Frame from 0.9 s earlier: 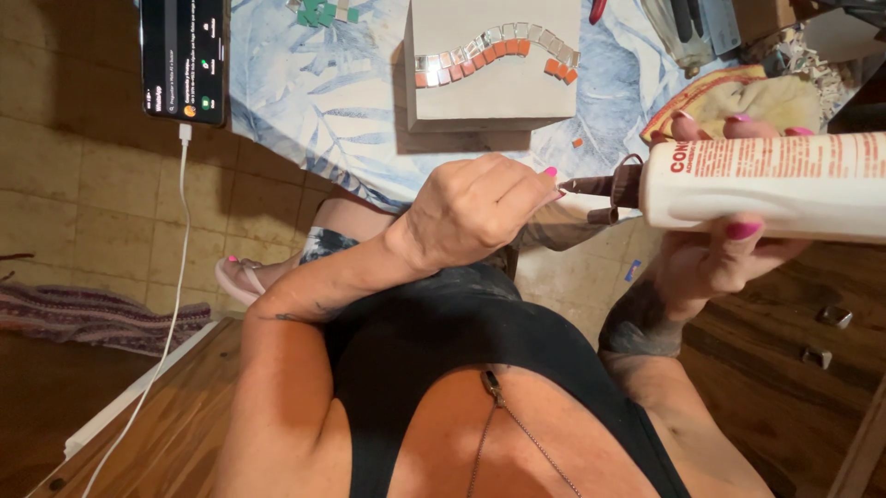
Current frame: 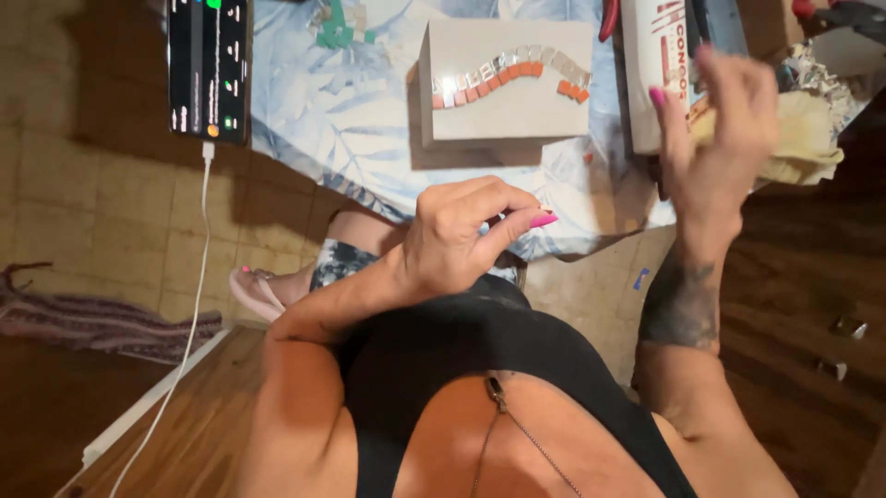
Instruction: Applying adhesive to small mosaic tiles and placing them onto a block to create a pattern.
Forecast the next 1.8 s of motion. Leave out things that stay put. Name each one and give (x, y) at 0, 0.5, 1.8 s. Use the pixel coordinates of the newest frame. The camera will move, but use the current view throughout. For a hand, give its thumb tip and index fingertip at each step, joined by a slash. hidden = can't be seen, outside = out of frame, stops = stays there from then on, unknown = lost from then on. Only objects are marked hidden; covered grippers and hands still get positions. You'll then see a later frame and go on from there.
small orange mosaic tile: (548, 212) (538, 179) (564, 55)
left hand: (543, 215)/(534, 213) (522, 179)/(536, 179) (386, 127)/(374, 63)
right hand: (664, 80)/(697, 53) (551, 170)/(550, 159) (556, 66)/(590, 39)

